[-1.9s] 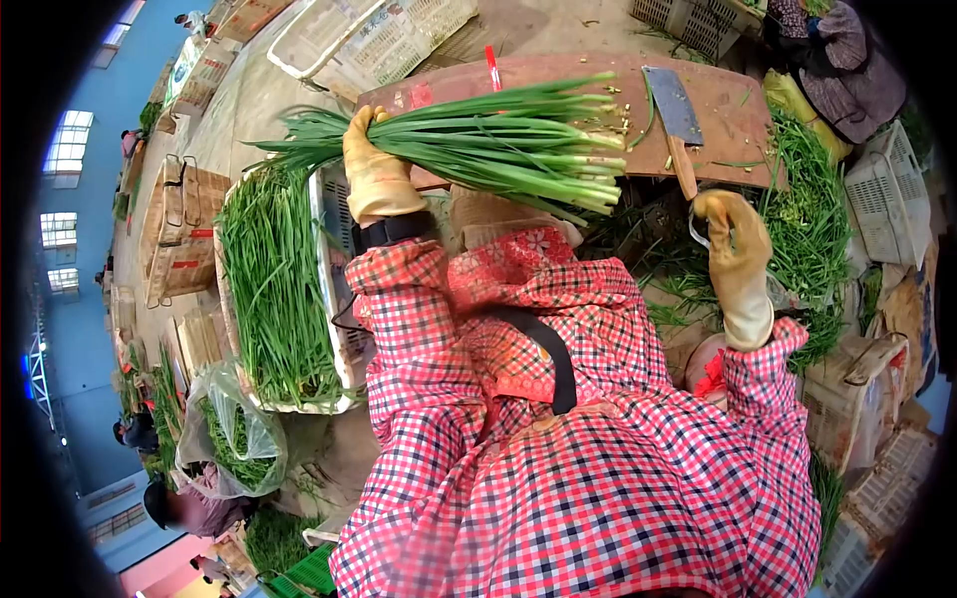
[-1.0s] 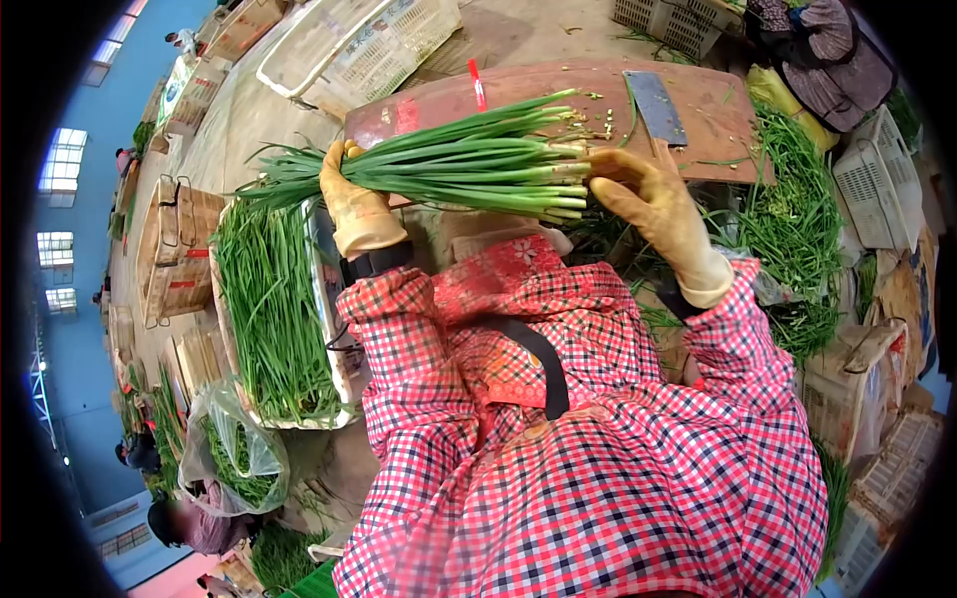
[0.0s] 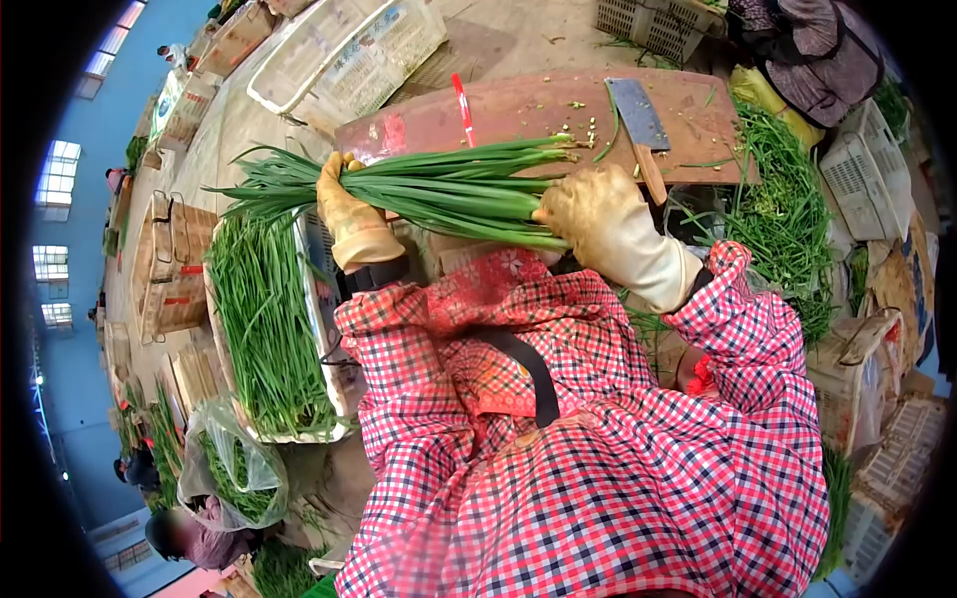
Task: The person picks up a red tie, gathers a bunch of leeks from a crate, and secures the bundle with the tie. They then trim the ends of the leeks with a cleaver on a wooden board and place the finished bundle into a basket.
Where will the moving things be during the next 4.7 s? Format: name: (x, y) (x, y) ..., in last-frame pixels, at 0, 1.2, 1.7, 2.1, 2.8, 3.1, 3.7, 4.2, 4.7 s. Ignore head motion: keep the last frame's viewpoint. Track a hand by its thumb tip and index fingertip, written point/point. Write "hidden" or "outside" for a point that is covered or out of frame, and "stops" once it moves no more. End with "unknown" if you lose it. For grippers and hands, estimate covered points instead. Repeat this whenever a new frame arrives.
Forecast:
bunch of green leeks: (426, 187) (431, 198) (440, 189) (440, 202) (453, 190) (416, 184) (418, 167) (420, 184) (419, 184)
left hand: (338, 166)/(339, 155) (337, 168)/(349, 159) (348, 162)/(357, 162) (346, 158)/(359, 150) (359, 141)/(378, 130) (318, 158)/(332, 160) (342, 164)/(349, 153) (318, 162)/(340, 159) (307, 158)/(323, 157)
right hand: (541, 221)/(561, 214) (540, 220)/(556, 207) (612, 256)/(624, 254) (560, 180)/(548, 157) (575, 225)/(591, 221) (623, 202)/(627, 164) (621, 191)/(616, 180) (502, 212)/(528, 212) (562, 216)/(562, 214)

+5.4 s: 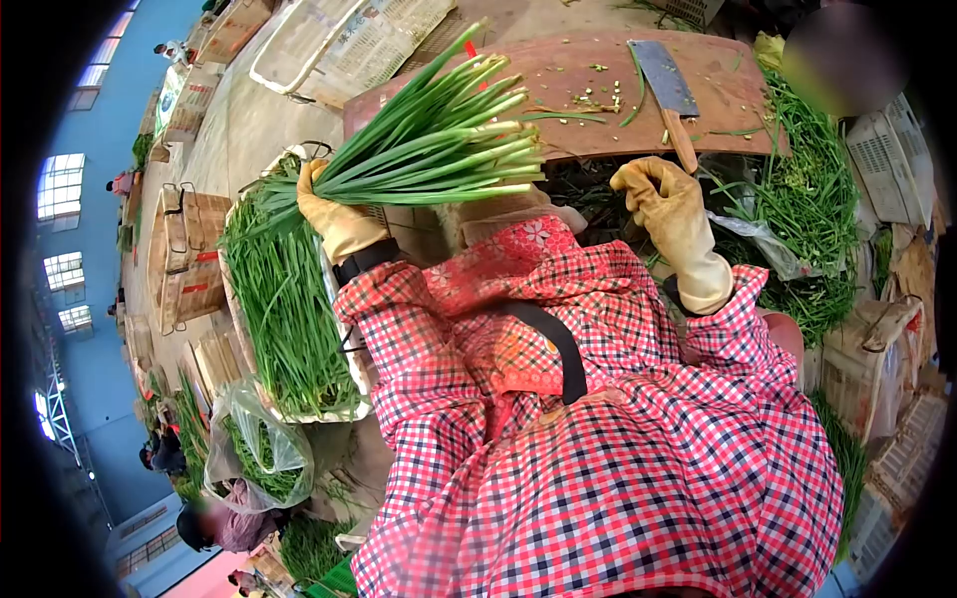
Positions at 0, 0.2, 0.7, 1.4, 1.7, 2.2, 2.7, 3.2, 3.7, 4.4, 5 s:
bunch of green leeks: (401, 154) (400, 151) (402, 183) (377, 237) (387, 242) (415, 230) (427, 196) (413, 241) (424, 230) (417, 234) (415, 215)
left hand: (310, 166)/(320, 166) (322, 175)/(318, 165) (281, 167)/(293, 176) (240, 238)/(255, 227) (253, 233)/(263, 225) (288, 192)/(303, 188) (318, 175)/(332, 161) (297, 178)/(313, 183) (307, 190)/(334, 168) (298, 172)/(317, 154) (285, 169)/(299, 173)
right hand: (615, 184)/(612, 177) (532, 188)/(548, 110) (641, 137)/(643, 115) (538, 184)/(531, 203) (613, 203)/(615, 235) (647, 247)/(653, 272) (667, 243)/(675, 270) (676, 197)/(686, 239) (516, 130)/(536, 144) (531, 99)/(536, 84) (557, 160)/(549, 162)

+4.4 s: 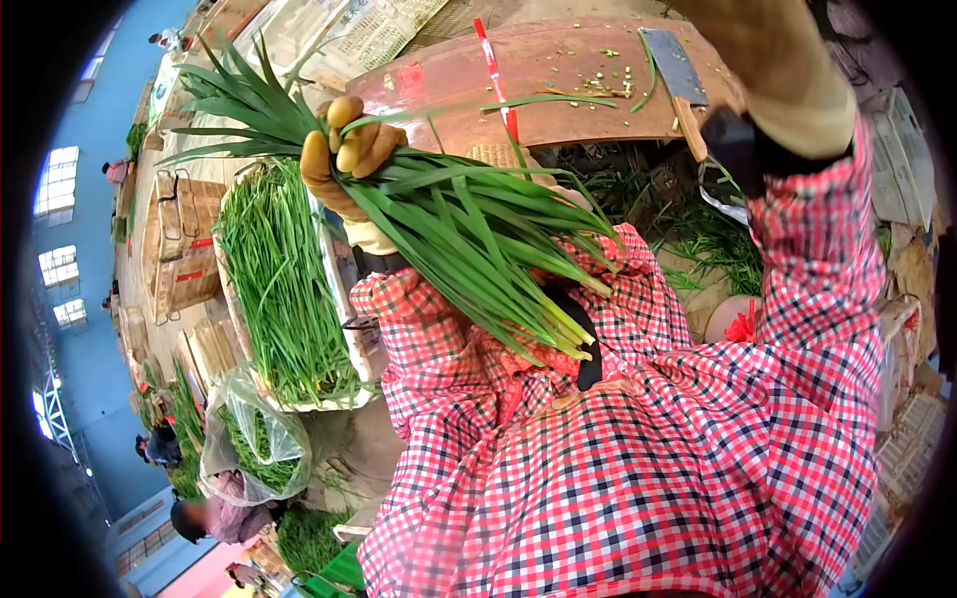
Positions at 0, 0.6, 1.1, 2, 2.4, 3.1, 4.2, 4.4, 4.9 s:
bunch of green leeks: (434, 209) (429, 191) (428, 183) (423, 190) (433, 159) (426, 177) (394, 207) (402, 197) (399, 173)
left hand: (307, 142)/(329, 124) (293, 140)/(306, 145) (291, 148)/(306, 142) (270, 186)/(276, 181) (311, 163)/(311, 146) (296, 152)/(299, 162) (252, 203)/(260, 201) (256, 187)/(269, 183) (275, 141)/(293, 137)
right hand: (557, 76)/(559, 63) (581, 138)/(571, 141) (636, 139)/(619, 143) (569, 169)/(544, 135) (577, 150)/(565, 145) (570, 190)/(561, 161) (658, 95)/(666, 99) (608, 108)/(607, 86) (630, 204)/(624, 190)

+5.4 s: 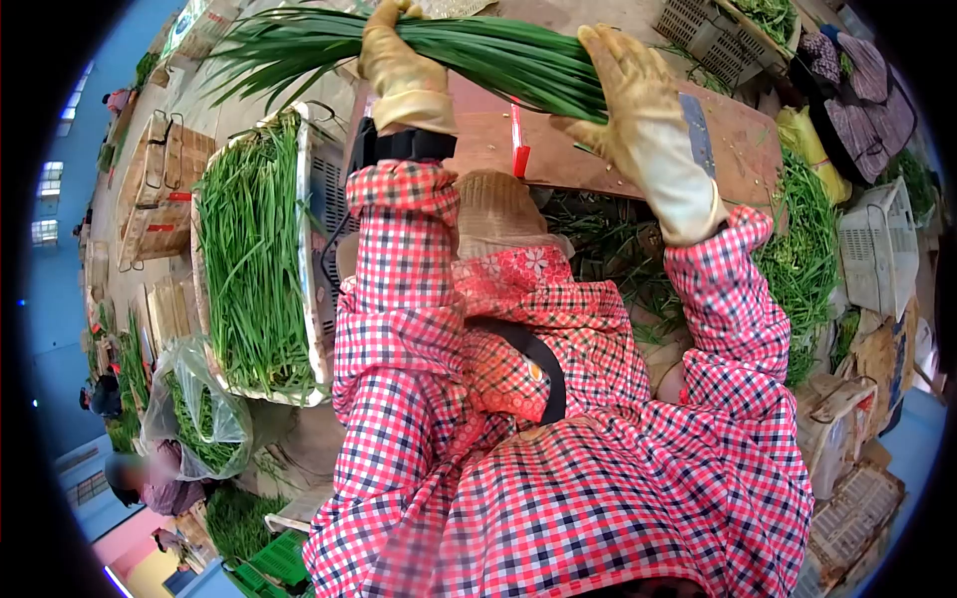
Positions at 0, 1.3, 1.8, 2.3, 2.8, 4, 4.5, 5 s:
bunch of green leeks: (456, 49) (447, 119) (480, 128) (484, 125) (475, 129) (399, 155) stops
left hand: (383, 9)/(389, 12) (449, 142)/(425, 75) (499, 154)/(517, 95) (509, 148)/(519, 102) (513, 151)/(520, 108) (253, 287)/(237, 271) (309, 285)/(282, 272) (312, 281)/(292, 266)
right hand: (563, 117)/(590, 32) (561, 154)/(542, 100) (638, 153)/(638, 113) (572, 112)/(578, 100) (588, 128)/(594, 117) (377, 119)/(349, 99) (308, 122)/(290, 136) (343, 119)/(331, 114)

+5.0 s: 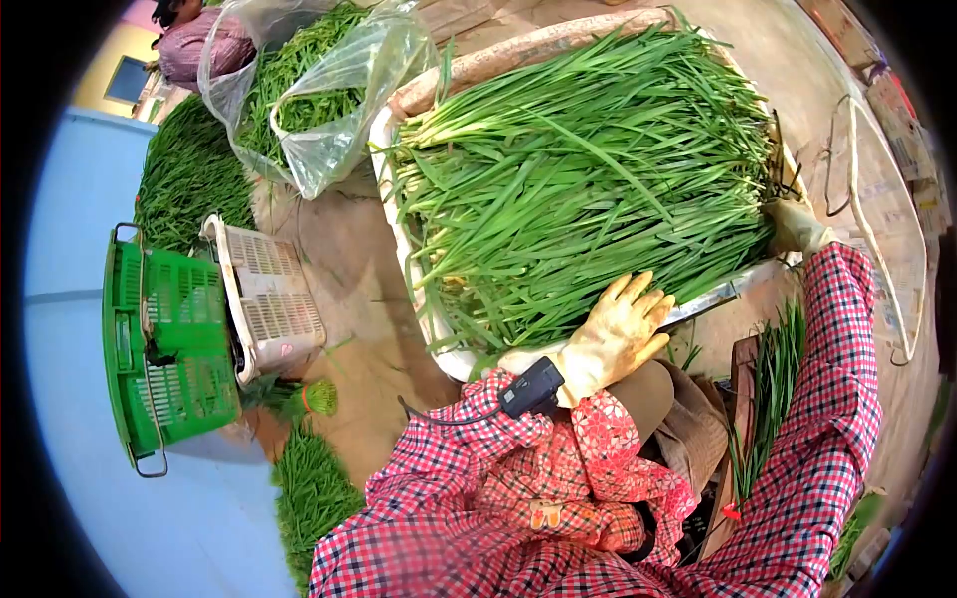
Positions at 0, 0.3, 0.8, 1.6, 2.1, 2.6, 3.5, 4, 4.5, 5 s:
bunch of green leeks: hidden hidden hidden (732, 230) (748, 230) (757, 222) (753, 275) (865, 399) hidden outside
left hand: (665, 340)/(669, 298) (662, 344)/(674, 313) (662, 333)/(682, 311) (782, 284)/(780, 196) (769, 253)/(758, 213) (769, 249)/(765, 209) (744, 248)/(740, 249) (723, 258)/(731, 245) outside/(804, 578) (783, 566)/(790, 563)
right hand: (772, 248)/(768, 219) (771, 248)/(771, 227) (774, 255)/(771, 233) (783, 234)/(784, 221) (838, 252)/(845, 240) (786, 243)/(804, 202) (813, 270)/(815, 256) unknown

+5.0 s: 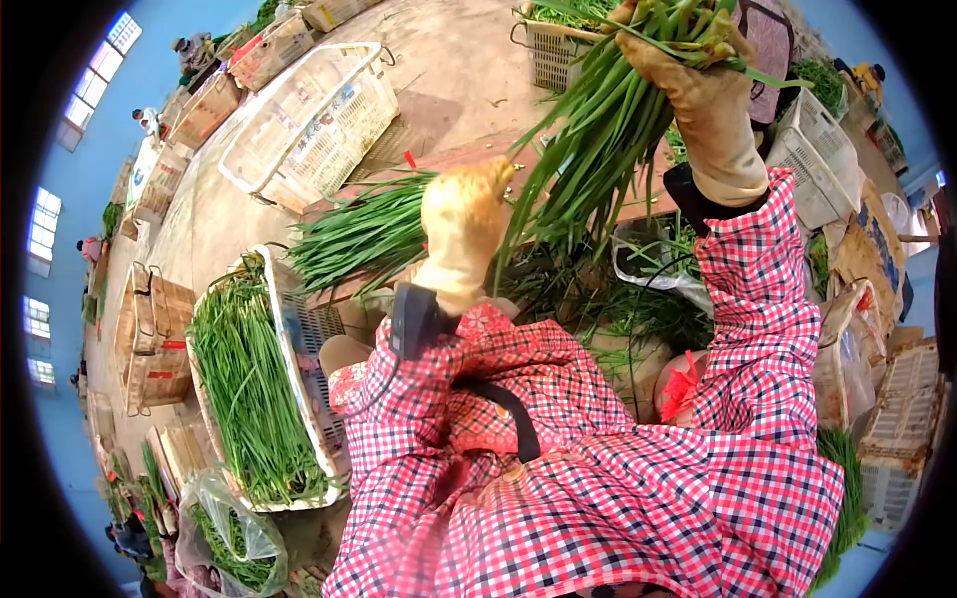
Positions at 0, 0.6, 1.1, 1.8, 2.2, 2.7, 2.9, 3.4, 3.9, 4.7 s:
bunch of green leeks: (613, 120) (544, 125) (446, 255) (454, 202) (489, 137) (465, 51) (468, 76) (481, 67) (485, 103) (492, 137)
left hand: (511, 175)/(509, 163) (517, 288)/(513, 284) (380, 255)/(481, 219) (451, 225)/(469, 210) (514, 213)/(510, 179) (486, 131)/(490, 101) (485, 133)/(488, 108) (490, 134)/(487, 126) (474, 128)/(463, 96) (419, 134)/(413, 106)
right hand: (622, 43)/(641, 10) (553, 63)/(542, 35) (454, 371)/(433, 355) (505, 362)/(467, 354) (479, 139)/(479, 131) (446, 98)/(456, 77) (448, 124)/(456, 93) (437, 116)/(439, 97) (483, 55)/(469, 47) (477, 74)/(482, 70)

